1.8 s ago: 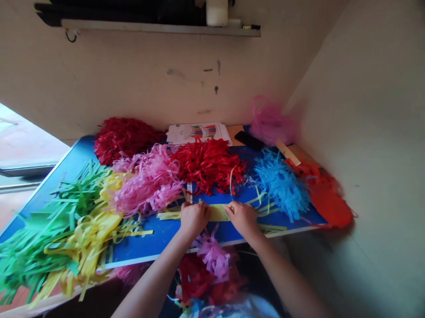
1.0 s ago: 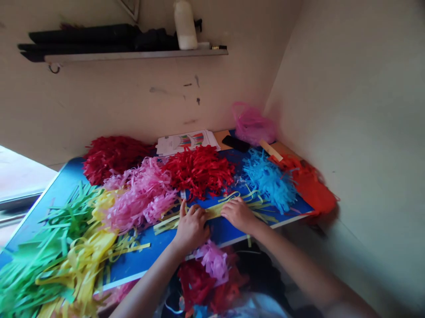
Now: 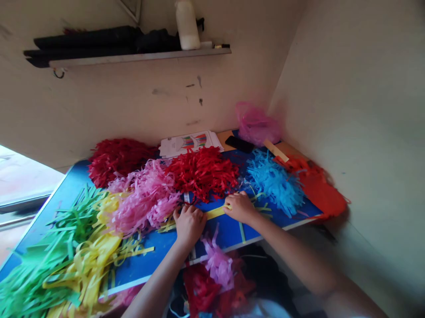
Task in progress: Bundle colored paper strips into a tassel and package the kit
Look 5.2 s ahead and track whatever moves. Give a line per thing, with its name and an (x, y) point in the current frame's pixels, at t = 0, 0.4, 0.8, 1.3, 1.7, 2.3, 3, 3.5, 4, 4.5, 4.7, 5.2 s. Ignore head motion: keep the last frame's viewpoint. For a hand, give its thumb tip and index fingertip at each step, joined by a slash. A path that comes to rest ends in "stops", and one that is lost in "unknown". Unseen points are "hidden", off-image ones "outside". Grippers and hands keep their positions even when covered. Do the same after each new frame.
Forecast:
yellow fringed paper bundle: (215, 213) (217, 212) (216, 212) (216, 212) (214, 212) (214, 212) (221, 239) (229, 270) (217, 275) (209, 281) stops
left hand: (204, 213)/(203, 217) (211, 215)/(213, 216) (204, 217)/(205, 219) (204, 214)/(206, 213) (210, 215)/(212, 214) (205, 214)/(204, 215) (207, 224)/(214, 223) (213, 253)/(220, 250) (196, 245)/(202, 247) (203, 249)/(206, 247) (207, 250)/(209, 251) (210, 260)/(214, 262)
right hand: (225, 206)/(228, 207) (223, 211)/(224, 211) (229, 208)/(230, 209) (227, 206)/(228, 206) (220, 207)/(222, 208) (221, 206)/(223, 207) (216, 226)/(217, 226) (221, 249)/(226, 254) (227, 213)/(226, 212) (234, 208)/(231, 209) (213, 253)/(213, 252) (214, 260)/(215, 253)

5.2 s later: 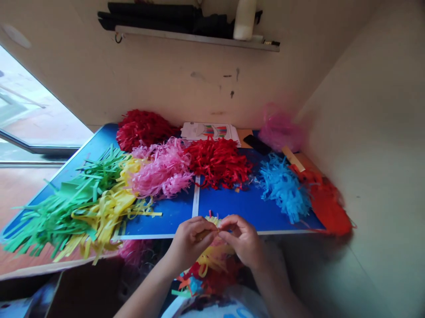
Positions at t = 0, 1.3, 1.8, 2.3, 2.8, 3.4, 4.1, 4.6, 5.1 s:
yellow fringed paper bundle: (214, 249) (214, 248) (215, 249) (216, 249) (217, 248) (218, 249) (196, 253) (195, 264) (194, 275)
thin white ribbon string: hidden hidden hidden hidden hidden (227, 238) (239, 243) (260, 224) (255, 250)
left hand: (216, 230)/(219, 234) (218, 231)/(218, 232) (220, 233)/(220, 231) (219, 233)/(221, 231) (220, 236)/(223, 231) (225, 237)/(226, 239) (208, 226)/(209, 228) (215, 233)/(212, 240) (213, 241)/(214, 243)
right hand: (218, 233)/(220, 228) (226, 230)/(229, 233) (227, 229)/(228, 231) (225, 232)/(228, 229) (228, 233)/(229, 230) (229, 236)/(229, 235) (246, 249)/(244, 254) (321, 214)/(315, 210) (328, 217)/(309, 219)

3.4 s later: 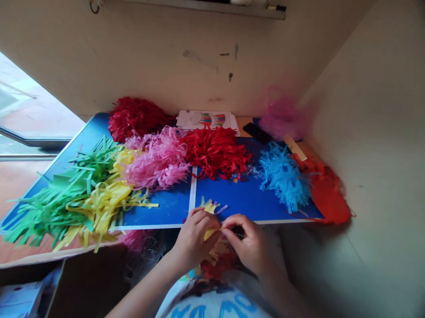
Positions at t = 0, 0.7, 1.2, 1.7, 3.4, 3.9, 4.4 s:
yellow fringed paper bundle: (214, 238) (190, 243) (191, 252) (191, 262) (191, 243) stops
thin white ribbon string: (222, 229) (235, 232) (254, 214) (251, 238) hidden hidden hidden
left hand: (219, 228)/(220, 229) (201, 218)/(202, 219) (210, 223)/(208, 230) (208, 232)/(209, 233) (220, 263)/(216, 264) (73, 174)/(70, 171) (45, 179)/(53, 182)
right hand: (224, 227)/(223, 226) (242, 238)/(240, 243) (321, 205)/(314, 201) (328, 208)/(308, 210) unknown

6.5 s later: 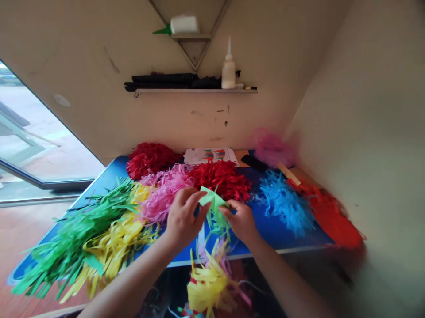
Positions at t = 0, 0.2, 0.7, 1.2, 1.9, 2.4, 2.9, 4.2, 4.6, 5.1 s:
green fringed paper bundle: (215, 205) (215, 217) (226, 210) (195, 223) (226, 225) (218, 224) (220, 224) (219, 222) (219, 222) (220, 219)
left hand: (208, 199)/(206, 189) (211, 210)/(212, 204) (215, 209)/(223, 202) (185, 233)/(200, 220) (216, 241)/(223, 233) (209, 230)/(210, 232) (210, 221)/(205, 228) (208, 219)/(207, 222) (208, 219)/(205, 221) (212, 230)/(216, 224)
right hand: (219, 205)/(220, 211) (215, 210)/(221, 218) (238, 212)/(230, 204) (196, 221)/(195, 214) (232, 235)/(226, 234) (228, 226)/(228, 229) (226, 217)/(229, 221) (227, 216)/(229, 220) (227, 216)/(229, 220) (228, 224)/(227, 224)

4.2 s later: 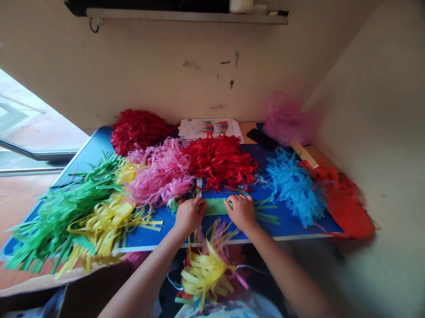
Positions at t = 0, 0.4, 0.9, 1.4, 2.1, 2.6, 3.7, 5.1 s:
left hand: (205, 204)/(204, 206) (204, 203)/(201, 205) (209, 217)/(213, 210) (204, 211)/(208, 209) (202, 201)/(198, 206) (206, 206)/(209, 203) (208, 203)/(203, 207) (211, 208)/(210, 209)
right hand: (226, 200)/(228, 204) (226, 200)/(228, 204) (227, 210)/(225, 210) (226, 206)/(225, 206) (226, 196)/(229, 199) (223, 201)/(222, 204) (232, 201)/(234, 202) (234, 204)/(235, 204)

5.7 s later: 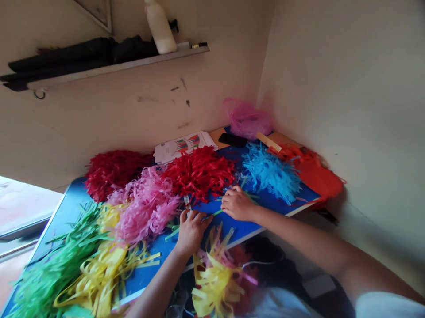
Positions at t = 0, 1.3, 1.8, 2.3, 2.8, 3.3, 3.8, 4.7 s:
green fringed paper bundle: (216, 213) (232, 266) (227, 258) (214, 262) (220, 265) (221, 266) (219, 261) (217, 256)
left hand: (204, 222)/(214, 218) (220, 242)/(222, 244) (215, 246)/(216, 243) (209, 239)/(210, 237) (217, 237)/(219, 240) (218, 243)/(223, 244) (215, 244)/(215, 241) (220, 252)/(226, 251)
right hand: (223, 209)/(223, 211) (224, 244)/(229, 243) (219, 240)/(221, 240) (227, 193)/(223, 195) (224, 237)/(223, 234) (226, 239)/(224, 237) (228, 240)/(225, 238) (229, 243)/(228, 244)

